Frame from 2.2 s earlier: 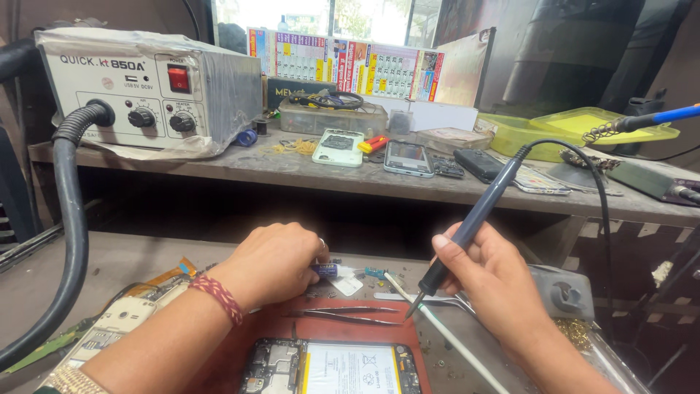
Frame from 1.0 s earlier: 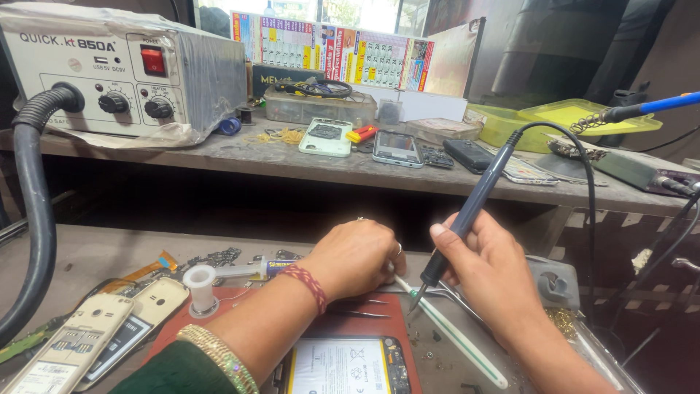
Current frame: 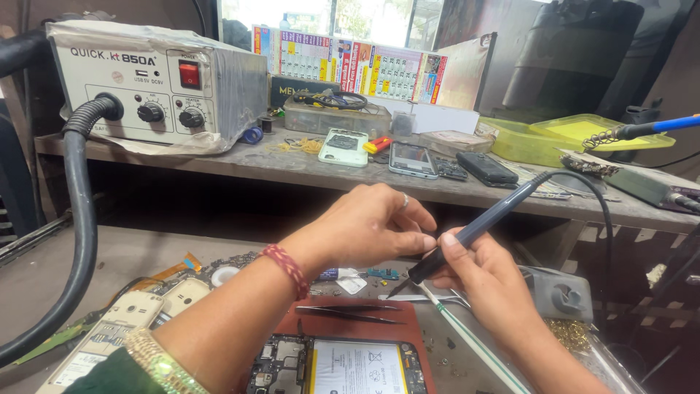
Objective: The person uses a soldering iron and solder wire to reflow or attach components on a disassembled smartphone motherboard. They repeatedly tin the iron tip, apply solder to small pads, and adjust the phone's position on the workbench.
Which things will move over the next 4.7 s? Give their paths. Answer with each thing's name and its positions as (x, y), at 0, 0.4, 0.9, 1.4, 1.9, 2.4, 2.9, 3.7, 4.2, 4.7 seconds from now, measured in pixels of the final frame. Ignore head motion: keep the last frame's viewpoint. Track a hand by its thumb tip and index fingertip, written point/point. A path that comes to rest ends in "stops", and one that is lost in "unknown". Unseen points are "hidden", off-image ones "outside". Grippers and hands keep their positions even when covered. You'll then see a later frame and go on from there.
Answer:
dark blue-grey soldering iron: (472, 232) (513, 210) (668, 203) (643, 225) (637, 247) (681, 263) (671, 252) (637, 283) (598, 298) (598, 298)
left hand: (426, 246)/(422, 228) (460, 230)/(459, 213) (493, 258)/(492, 241) (518, 292)/(518, 265) (529, 314)/(519, 282) (521, 323)/(513, 289) (518, 327)/(508, 294) (533, 346)/(533, 308) (534, 359)/(523, 319) (448, 358)/(448, 327)
right hand: (450, 237)/(436, 241) (502, 209)/(483, 221) (666, 210)/(657, 224) (645, 250)/(654, 256) (623, 275)/(614, 288) (689, 275)/(642, 289) (663, 265)/(638, 281) (631, 297)/(624, 290) (618, 364)/(632, 332) (560, 391)/(554, 374)

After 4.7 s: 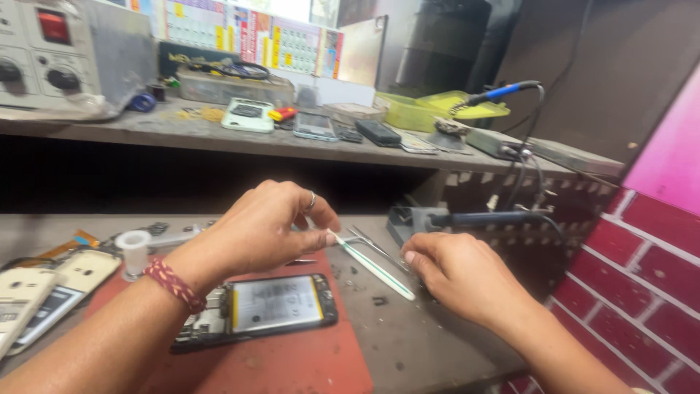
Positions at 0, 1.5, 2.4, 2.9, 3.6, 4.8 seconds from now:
black and teal precision screwdriver: hidden hidden hidden outside (59, 175) (293, 152)
left hand: (334, 243)/(335, 227) (21, 277)/(40, 245) outside/(23, 245) (16, 268)/(30, 248) (58, 150)/(66, 131) (252, 196)/(254, 187)
right hand: (408, 257)/(408, 252) (154, 228)/(156, 219) (146, 237)/(150, 232) (145, 233)/(154, 229) (153, 221)/(160, 216) (283, 165)/(277, 166)

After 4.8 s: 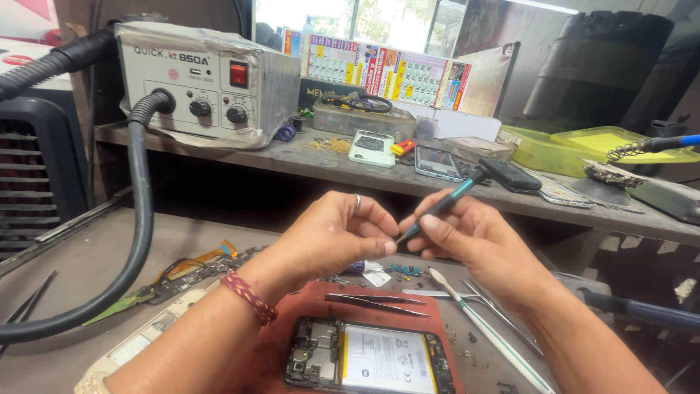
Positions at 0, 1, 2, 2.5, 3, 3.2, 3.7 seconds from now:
black and teal precision screwdriver: (440, 207) (425, 232) (415, 242) (412, 243) (414, 242) (417, 242) (448, 229)
left hand: (390, 249)/(391, 238) (382, 260)/(384, 255) (377, 263)/(378, 261) (375, 266)/(377, 262) (375, 268)/(377, 263) (378, 267)/(382, 264) (393, 264)/(403, 272)
right hand: (428, 220)/(418, 219) (416, 251)/(416, 246) (405, 258)/(405, 249) (404, 259)/(403, 251) (404, 258)/(404, 249) (408, 257)/(407, 247) (435, 243)/(436, 237)

